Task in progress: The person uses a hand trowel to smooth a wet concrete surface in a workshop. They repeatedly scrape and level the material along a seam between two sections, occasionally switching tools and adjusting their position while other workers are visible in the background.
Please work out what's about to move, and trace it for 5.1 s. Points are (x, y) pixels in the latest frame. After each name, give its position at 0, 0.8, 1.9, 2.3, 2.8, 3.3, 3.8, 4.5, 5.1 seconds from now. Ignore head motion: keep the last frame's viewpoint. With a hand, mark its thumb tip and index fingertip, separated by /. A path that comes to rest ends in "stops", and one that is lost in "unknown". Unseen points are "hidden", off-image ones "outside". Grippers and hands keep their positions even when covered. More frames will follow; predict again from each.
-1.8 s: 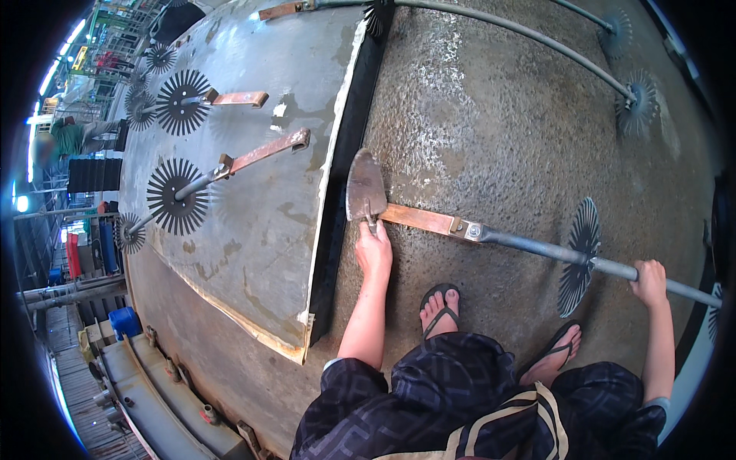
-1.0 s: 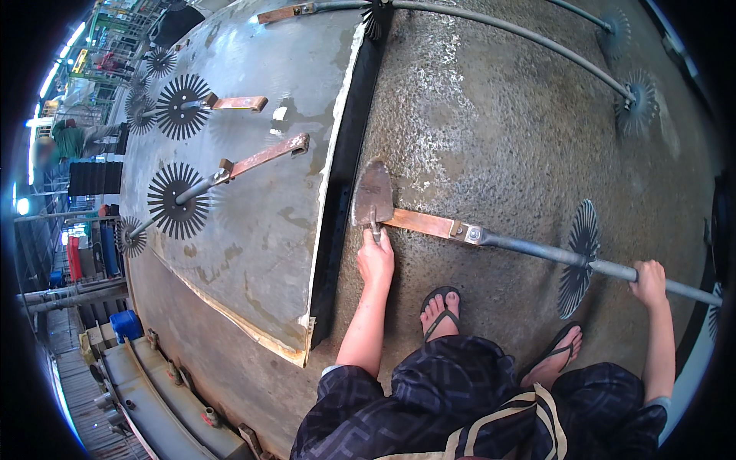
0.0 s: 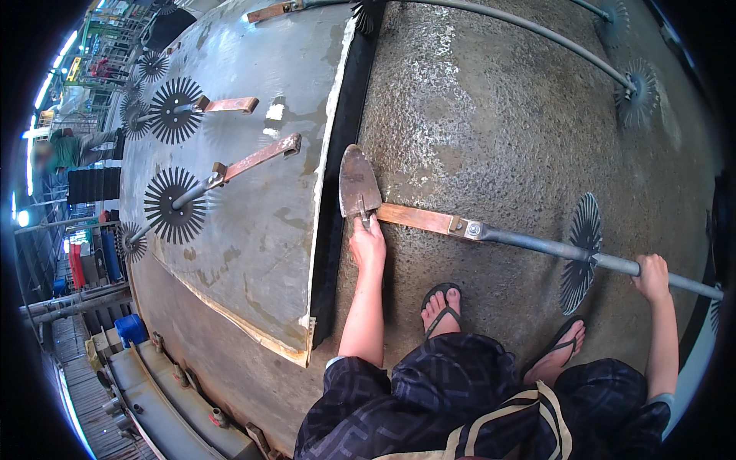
metal hand trowel: (359, 189) (358, 190) (360, 197) (359, 189) (366, 190) (358, 207) (365, 202) (368, 202) (378, 202)
left hand: (373, 216)/(364, 220) (374, 217)/(367, 222) (376, 220)/(371, 222) (380, 218)/(374, 223) (382, 221)/(375, 226) (373, 233)/(369, 239) (371, 232)/(360, 237) (367, 234)/(356, 235) (374, 241)/(364, 239)
right hand: (639, 275)/(642, 271) (638, 275)/(641, 271) (639, 273)/(641, 270) (639, 276)/(642, 273) (643, 278)/(648, 273) (630, 290)/(660, 279) (631, 281)/(659, 278) stops

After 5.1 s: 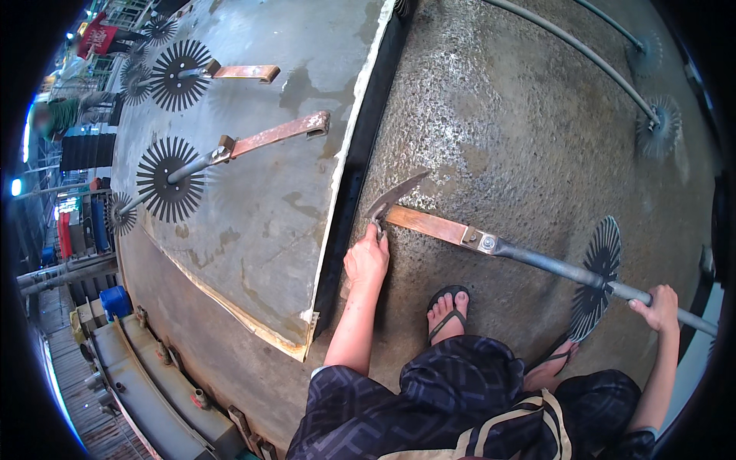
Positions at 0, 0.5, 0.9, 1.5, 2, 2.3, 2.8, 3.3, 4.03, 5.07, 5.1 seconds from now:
metal hand trowel: (393, 195) (405, 209) (379, 192) (387, 196) (377, 194) (377, 192) (382, 196) (396, 201) (376, 202) (403, 212) (400, 212)
metal rod with spoked discs and copper hook: (578, 274) (578, 275) (575, 274) (574, 275) (573, 278) (573, 278) (573, 278) (573, 279) (573, 278) (594, 278) (593, 278)
left hand: (385, 236)/(374, 232) (391, 241)/(379, 238) (393, 227)/(382, 230) (392, 228)/(381, 230) (391, 226)/(382, 233) (395, 227)/(384, 231) (395, 227)/(387, 232) (405, 234)/(397, 239) (393, 234)/(387, 238) (398, 243)/(389, 251) (397, 242)/(388, 251)
right hand: (630, 306)/(652, 306) (630, 308)/(652, 306) (629, 310)/(652, 305) (625, 316)/(649, 307) (625, 318)/(650, 309) (625, 317)/(649, 310) (623, 318)/(648, 311) (622, 319)/(647, 311) (625, 318)/(647, 308) (652, 312)/(657, 308) (653, 311)/(658, 307)

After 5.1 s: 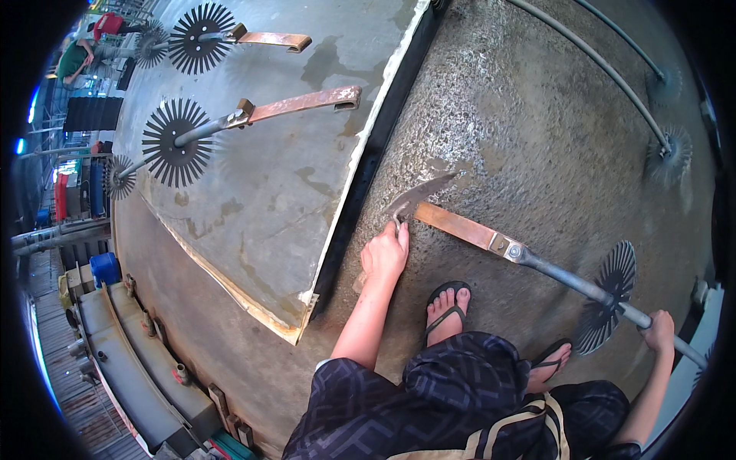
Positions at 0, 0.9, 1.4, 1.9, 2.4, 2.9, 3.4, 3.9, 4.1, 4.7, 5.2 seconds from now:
metal hand trowel: (413, 198) (423, 196) (432, 194) (427, 190) (400, 182) (416, 187) (400, 178) (403, 179) (404, 182) (411, 175) (390, 179)
left hand: (407, 227)/(395, 235) (407, 222)/(395, 228) (414, 221)/(401, 226) (418, 221)/(404, 225) (406, 209)/(406, 225) (413, 212)/(405, 221) (403, 206)/(400, 219) (405, 209)/(400, 215) (406, 209)/(401, 216) (407, 202)/(403, 211) (395, 205)/(397, 223)
right hand: (643, 330)/(648, 327) (638, 335)/(643, 332) (642, 336)/(645, 332) (644, 335)/(647, 332) (638, 331)/(642, 328) (635, 335)/(640, 330) (634, 337)/(639, 331) (632, 338)/(636, 332) (627, 334)/(632, 328) stops

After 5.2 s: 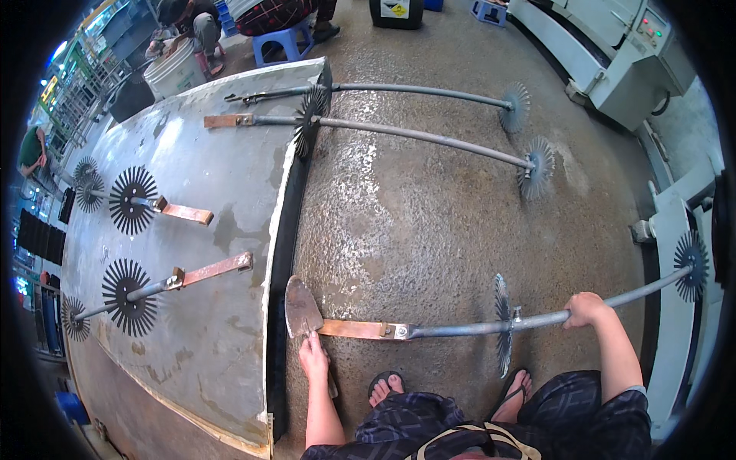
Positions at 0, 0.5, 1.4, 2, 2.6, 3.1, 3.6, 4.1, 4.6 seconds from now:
metal hand trowel: (302, 313) (291, 313) (317, 316) (317, 321) (329, 323) (323, 318) (346, 332) (354, 338) (323, 340)
left hand: (312, 332)/(320, 345) (302, 335)/(312, 347) (315, 339)/(307, 348) (317, 344)/(309, 352) (324, 346)/(314, 354) (323, 341)/(313, 348) (337, 355)/(326, 361) (352, 363)/(340, 370) (332, 363)/(321, 371)
right hand: (566, 330)/(570, 319) (572, 330)/(576, 319) (573, 327)/(576, 317) (574, 325)/(576, 317) (572, 327)/(576, 317) (575, 324)/(578, 315) stops

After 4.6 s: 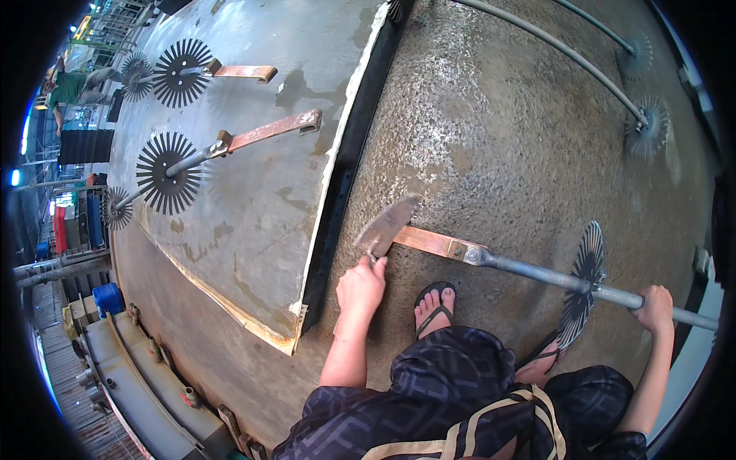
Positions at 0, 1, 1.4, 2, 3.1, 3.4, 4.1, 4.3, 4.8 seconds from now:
metal hand trowel: (383, 231) (400, 213) (411, 217) (418, 226) (401, 221) (420, 227) (419, 226) (409, 219) (419, 223)
left hand: (387, 260)/(372, 266) (408, 244)/(404, 258) (410, 246)/(412, 260) (422, 259)/(418, 270) (417, 254)/(419, 269) (420, 257)/(420, 271) (421, 256)/(420, 269) (418, 253)/(419, 265) (426, 253)/(426, 268)
right hand: (636, 312)/(641, 305) (637, 308)/(643, 303) (633, 310)/(641, 303) (627, 323)/(637, 313) (623, 329)/(633, 315) stops

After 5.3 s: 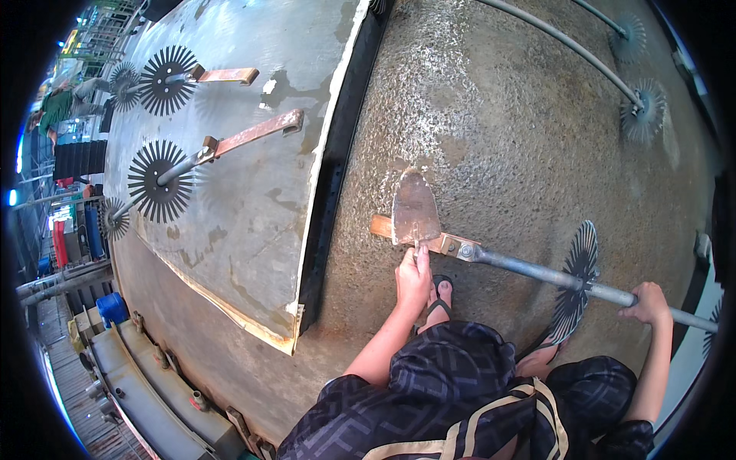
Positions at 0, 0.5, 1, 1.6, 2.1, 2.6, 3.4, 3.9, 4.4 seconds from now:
metal hand trowel: (415, 214) (407, 211) (407, 211) (415, 213) (410, 215) (402, 228) (392, 223) (403, 228) (407, 229)
left hand: (420, 244)/(423, 260) (420, 242)/(423, 257) (420, 242)/(426, 256) (420, 245)/(424, 261) (414, 243)/(417, 261) (402, 256)/(405, 271) (402, 253)/(405, 266) (406, 256)/(411, 270) (406, 256)/(409, 271)

